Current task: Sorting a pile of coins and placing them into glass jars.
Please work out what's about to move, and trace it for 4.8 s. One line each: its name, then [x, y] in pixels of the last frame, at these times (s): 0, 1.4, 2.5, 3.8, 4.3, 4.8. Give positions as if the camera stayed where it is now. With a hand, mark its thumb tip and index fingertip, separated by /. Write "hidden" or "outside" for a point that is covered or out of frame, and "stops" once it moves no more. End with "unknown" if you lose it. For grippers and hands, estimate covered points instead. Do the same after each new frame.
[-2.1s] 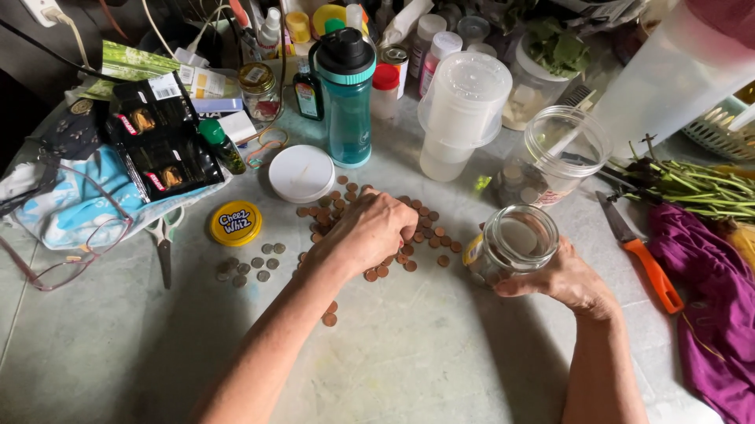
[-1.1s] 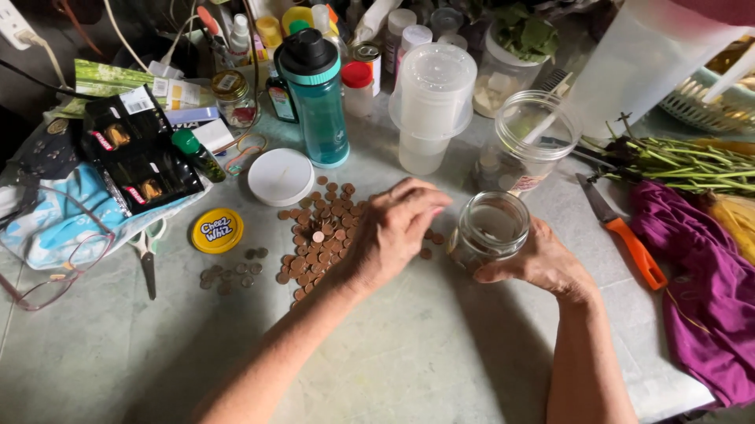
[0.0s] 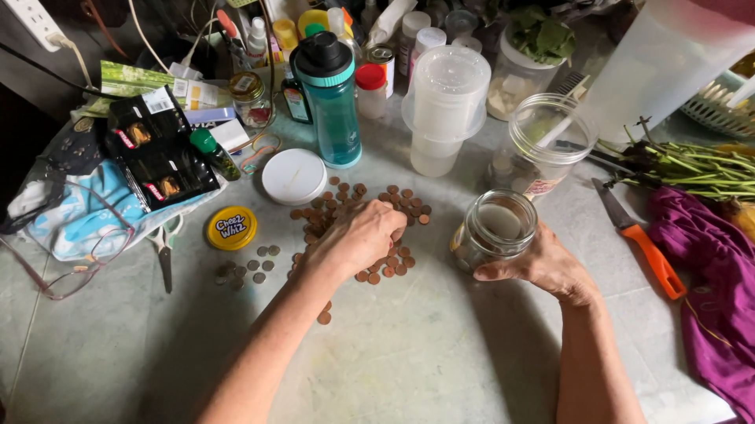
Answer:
small glass jar: [493, 232] [480, 234] stops
left hand: [380, 233]/[390, 236] [460, 222]/[460, 217] [352, 215]/[361, 219] [458, 221]/[449, 218] [402, 212]/[398, 217] [353, 231]/[359, 242]
right hand: [479, 278]/[486, 206] [464, 280]/[471, 216] [468, 279]/[473, 207] [464, 283]/[468, 218] [465, 283]/[470, 212] [466, 279]/[472, 209]

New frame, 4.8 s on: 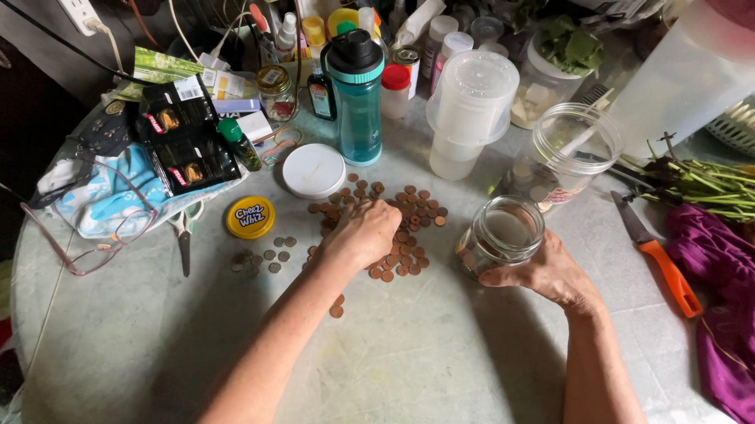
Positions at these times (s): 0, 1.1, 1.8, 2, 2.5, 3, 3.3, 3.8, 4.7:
left hand: [371, 229]/[377, 240] [472, 216]/[463, 209] [389, 211]/[398, 216] [388, 230]/[392, 243] [377, 219]/[383, 228] [380, 212]/[384, 222] [403, 211]/[401, 214] [478, 221]/[473, 216] [365, 219]/[377, 221]

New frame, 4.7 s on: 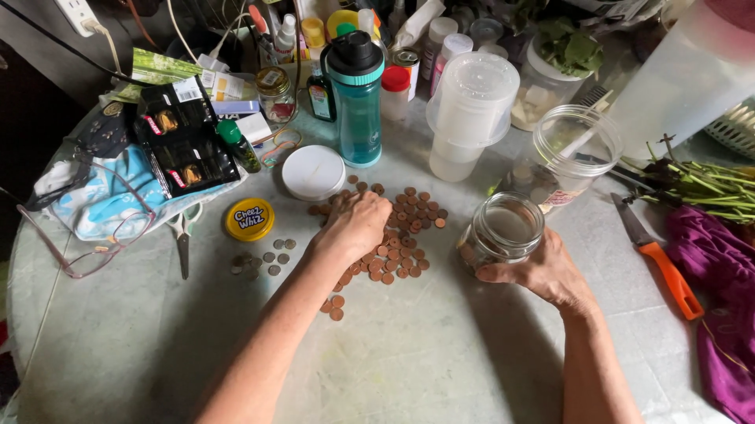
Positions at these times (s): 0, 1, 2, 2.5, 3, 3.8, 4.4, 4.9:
left hand: [365, 217]/[378, 219] [386, 224]/[389, 220] [408, 195]/[415, 194] [379, 230]/[400, 229] [387, 220]/[394, 228] [386, 221]/[395, 222] [462, 216]/[474, 214] [400, 187]/[407, 186]

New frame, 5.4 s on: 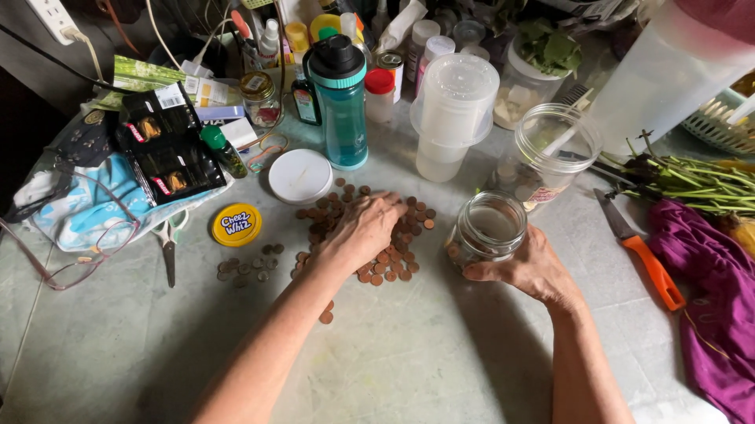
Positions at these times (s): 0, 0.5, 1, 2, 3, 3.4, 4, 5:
pile of copper coins: [368, 239] [378, 251] stops
left hand: [383, 211]/[401, 207] [384, 216]/[389, 212] [379, 217]/[386, 211] [392, 195]/[398, 187] [398, 179]/[393, 169] [388, 185]/[392, 183] [401, 224]/[420, 217] [434, 196]/[435, 195]

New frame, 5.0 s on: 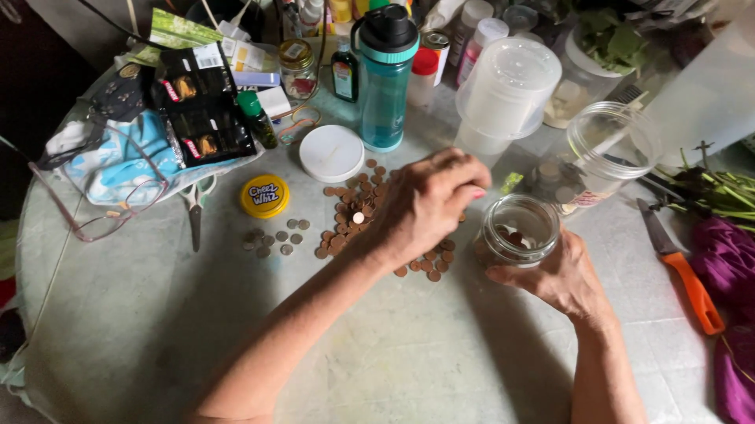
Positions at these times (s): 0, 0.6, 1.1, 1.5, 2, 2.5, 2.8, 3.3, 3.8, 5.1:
pile of copper coins: [363, 220] [363, 220] [363, 220] [380, 223] [387, 234] stops
brass-coloured coin: hidden hidden hidden hidden hidden hidden hidden hidden [382, 174] [425, 195]
left hand: [479, 183]/[480, 183] [499, 222]/[496, 221] [443, 188]/[453, 181] [430, 232]/[458, 210] [394, 188]/[405, 194] [353, 156]/[362, 167] [348, 164]/[350, 172] [342, 171]/[348, 176] [366, 159]/[379, 157] [416, 187]/[419, 178]
right hand: [494, 278]/[513, 215] [489, 279]/[508, 216] [504, 273]/[523, 210] stops

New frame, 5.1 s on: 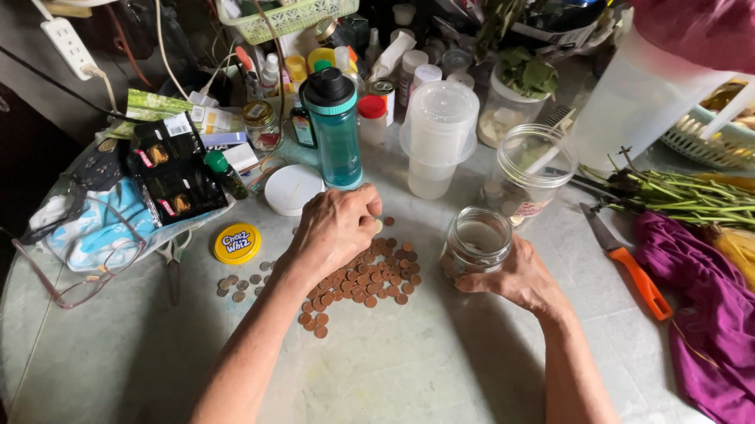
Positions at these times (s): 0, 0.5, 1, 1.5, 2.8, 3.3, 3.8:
brass-coloured coin: [377, 224] [409, 214] [521, 173] hidden hidden hidden hidden
left hand: [369, 218]/[371, 210] [397, 206]/[406, 205] [508, 164]/[517, 164] [479, 222]/[494, 219] [292, 217]/[302, 220] [307, 204]/[318, 206] [435, 246]/[436, 240]
right hand: [463, 286]/[469, 227] [462, 282]/[470, 219] [468, 282]/[471, 227] [467, 284]/[472, 222] [453, 286]/[458, 230] [447, 292]/[457, 230] [451, 297]/[460, 230]

